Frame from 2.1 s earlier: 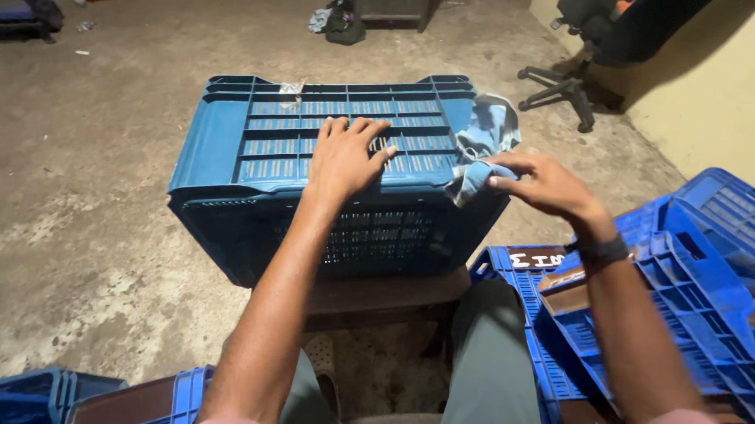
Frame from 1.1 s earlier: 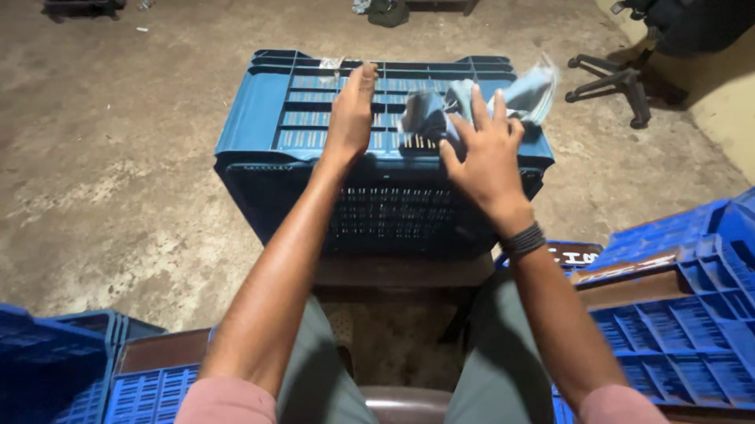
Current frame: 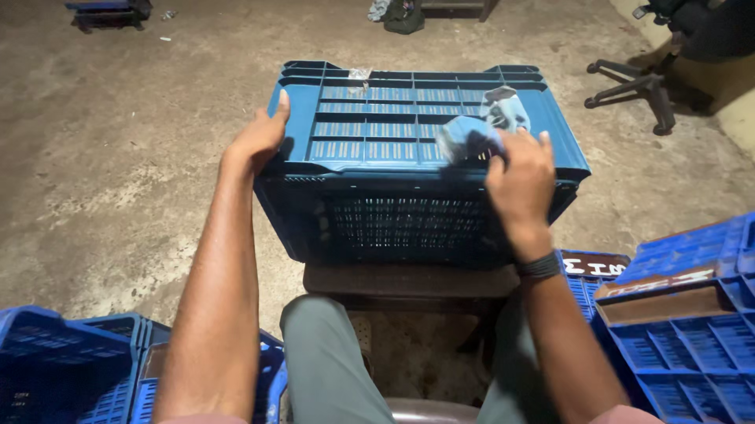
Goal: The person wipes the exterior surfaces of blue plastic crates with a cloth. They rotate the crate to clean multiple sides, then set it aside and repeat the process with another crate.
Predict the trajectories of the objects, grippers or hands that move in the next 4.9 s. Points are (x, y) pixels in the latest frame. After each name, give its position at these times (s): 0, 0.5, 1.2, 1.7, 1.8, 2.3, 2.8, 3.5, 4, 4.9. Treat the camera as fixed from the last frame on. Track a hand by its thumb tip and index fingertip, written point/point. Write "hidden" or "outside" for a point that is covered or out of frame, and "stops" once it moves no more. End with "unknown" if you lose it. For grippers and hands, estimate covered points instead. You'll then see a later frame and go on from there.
light blue and white cloth: (484, 127) (322, 126) (296, 124) (308, 88) (314, 89) (296, 96) (317, 75) (317, 113) (343, 93) (392, 118)
left hand: (284, 92)/(266, 110) (274, 94)/(265, 114) (240, 91)/(275, 132) (250, 89)/(264, 107) (253, 91)/(264, 107) (244, 92)/(259, 107) (246, 92)/(264, 114) (238, 93)/(260, 112) (241, 92)/(249, 106) (251, 96)/(256, 110)
right hand: (497, 155)/(493, 130) (320, 178)/(300, 148) (278, 164)/(264, 149) (296, 86)/(301, 82) (296, 100)/(298, 95) (282, 162)/(279, 156) (302, 93)/(302, 89) (282, 160)/(289, 151) (286, 98)/(283, 96) (404, 146)/(386, 135)

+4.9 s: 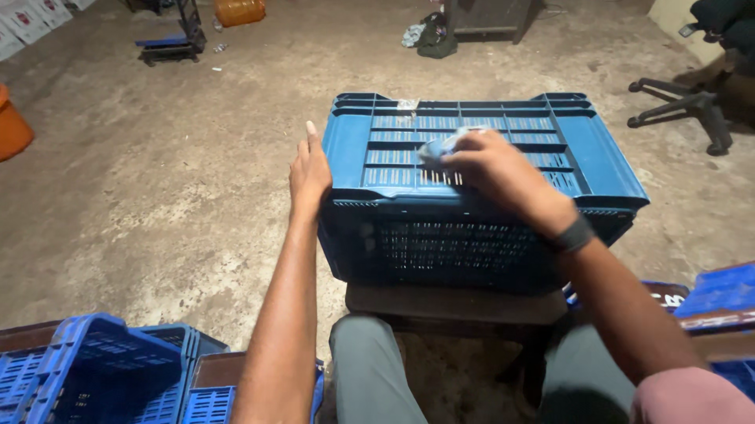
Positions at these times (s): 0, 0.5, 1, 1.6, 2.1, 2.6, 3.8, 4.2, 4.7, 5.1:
light blue and white cloth: (448, 147) (522, 152) (416, 157) (532, 134) (415, 150) (522, 122) (498, 119) (494, 124) (448, 123) (587, 73)
scrap of clear tape: (407, 108) (407, 108) (407, 108) (407, 108) (407, 108) (407, 108) (407, 108) (405, 110) (374, 130) (606, 6)
left hand: (310, 126)/(310, 137) (342, 155)/(315, 142) (334, 122)/(322, 135) (367, 126)/(343, 130) (340, 110)/(350, 133) (340, 110)/(345, 135) (335, 111)/(343, 138) (339, 111)/(346, 136) (339, 115)/(343, 136) (335, 113)/(340, 140)
right hand: (460, 175)/(443, 164) (516, 161)/(533, 137) (387, 186)/(369, 150) (562, 169)/(545, 145) (393, 192)/(361, 162) (554, 151)/(533, 124) (522, 145)/(500, 128) (412, 111)/(432, 112) (379, 120)/(391, 111) (594, 37)/(618, 9)

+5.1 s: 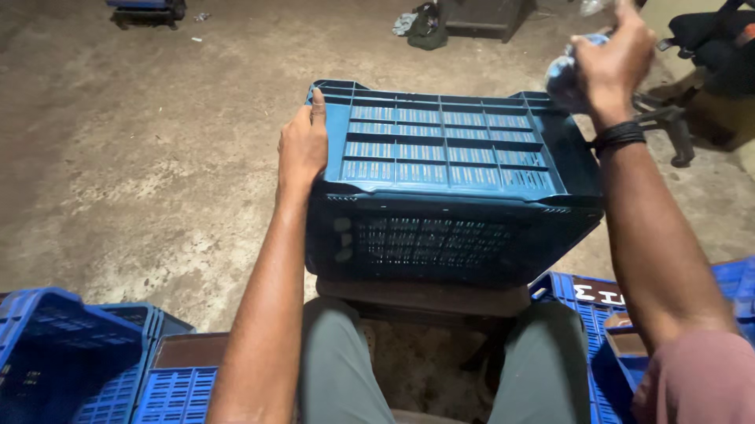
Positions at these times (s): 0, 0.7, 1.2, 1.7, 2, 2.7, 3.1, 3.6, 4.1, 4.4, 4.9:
light blue and white cloth: (571, 73) (393, 77) (489, 92) (389, 88) (387, 91) (499, 116) (448, 105) (532, 113) (384, 107) (380, 124) (523, 108)
left hand: (318, 92)/(323, 121) (321, 95)/(325, 118) (323, 93)/(327, 116) (331, 95)/(326, 111) (325, 96)/(324, 114) (329, 95)/(325, 116) (332, 98)/(324, 125) (335, 100)/(325, 120) (328, 103)/(323, 124) (334, 105)/(325, 123) (331, 118)/(323, 120)
right hand: (581, 37)/(605, 11) (384, 46)/(391, 15) (500, 109)/(481, 101) (377, 106)/(365, 98) (395, 117)/(372, 104) (512, 135)/(491, 110) (421, 132)/(409, 104) (547, 136)/(538, 115) (377, 159)/(355, 137) (400, 147)/(366, 133) (563, 150)/(531, 127)

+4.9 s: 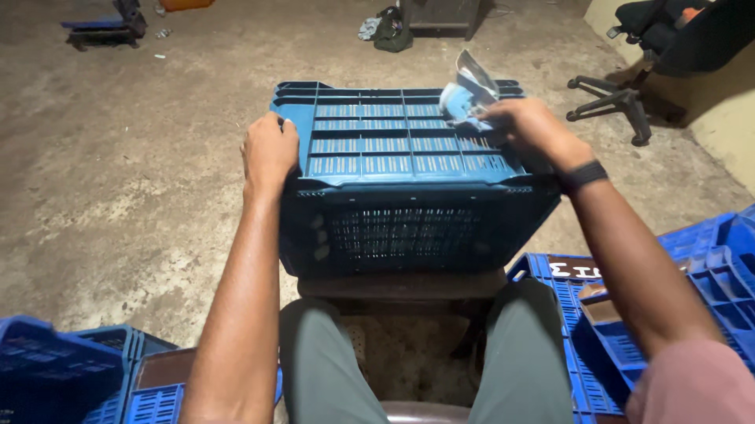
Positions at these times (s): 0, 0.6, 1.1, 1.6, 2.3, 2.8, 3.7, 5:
light blue and white cloth: (470, 97) (524, 126) (504, 106) (418, 129) (446, 117) (304, 94) (365, 87) (299, 113)
left hand: (287, 121)/(281, 123) (298, 136)/(283, 129) (287, 132)/(279, 132) (280, 111)/(281, 132) (281, 112)/(277, 130) (248, 98)/(258, 118) (226, 103)/(252, 127) (295, 112)/(297, 109)
right hand: (510, 133)/(478, 114) (566, 167)/(527, 140) (521, 145)/(503, 129) (384, 174)/(364, 146) (456, 127)/(443, 110) (290, 145)/(269, 139) (344, 79)/(339, 66) (336, 127)/(309, 111)

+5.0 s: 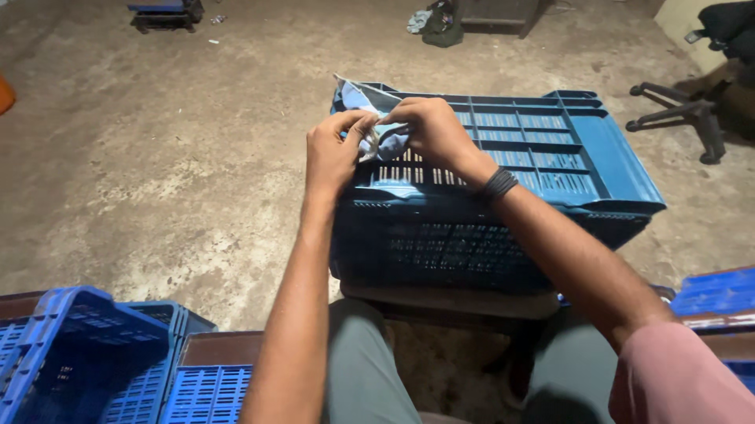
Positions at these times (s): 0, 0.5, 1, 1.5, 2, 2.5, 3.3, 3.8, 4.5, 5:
light blue and white cloth: (372, 120) (406, 95) (369, 103) (407, 110) (529, 113) (432, 106) (492, 82) (473, 94) (506, 144) (672, 272)
scrap of clear tape: (368, 137) (314, 127) hidden hidden hidden hidden hidden hidden hidden hidden
left hand: (369, 119)/(371, 116) (297, 124)/(297, 135) (282, 122)/(262, 129) (300, 110)/(305, 121) (336, 115)/(334, 130) (336, 115)/(334, 130) (336, 116)/(336, 135) (353, 117)/(330, 128) (335, 114)/(320, 126) (298, 134)/(295, 128)
right hand: (406, 136)/(381, 118) (439, 97)/(435, 84) (367, 147)/(346, 135) (447, 120)/(429, 118) (562, 134)/(545, 87) (439, 130)/(424, 100) (527, 94)/(520, 91) (459, 96)/(469, 91) (537, 191)/(517, 177) (697, 297)/(695, 274)

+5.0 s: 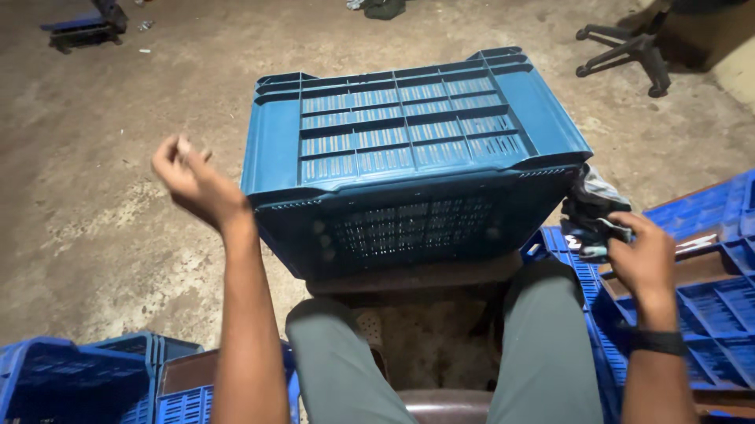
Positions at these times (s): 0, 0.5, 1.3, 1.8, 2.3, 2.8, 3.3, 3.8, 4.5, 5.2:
teal-blue slotted plastic crate: (413, 174) (392, 184) (346, 150) (430, 188) (429, 118) (437, 141) (434, 169) (433, 180) (418, 174) (419, 178)
light blue and white cloth: (593, 214) (549, 58) outside (364, 24) (269, 79) (333, 248) (305, 243) (331, 171) (511, 109) (469, 106)
left hand: (178, 143)/(177, 136) (237, 262)/(235, 246) (427, 315)/(396, 284) (430, 278)/(401, 244) (413, 229)/(395, 211) (415, 249)/(406, 229) (408, 279)/(410, 261) (412, 282)/(412, 271) (409, 278)/(411, 273) (418, 281)/(413, 268)
right hand: (616, 234)/(613, 213) (537, 90)/(520, 87) outside (404, 23)/(415, 42) (298, 174)/(263, 126) (362, 261)/(349, 256) (347, 287)/(324, 264) (375, 203)/(369, 197) (496, 148)/(515, 114) (457, 164)/(458, 160)

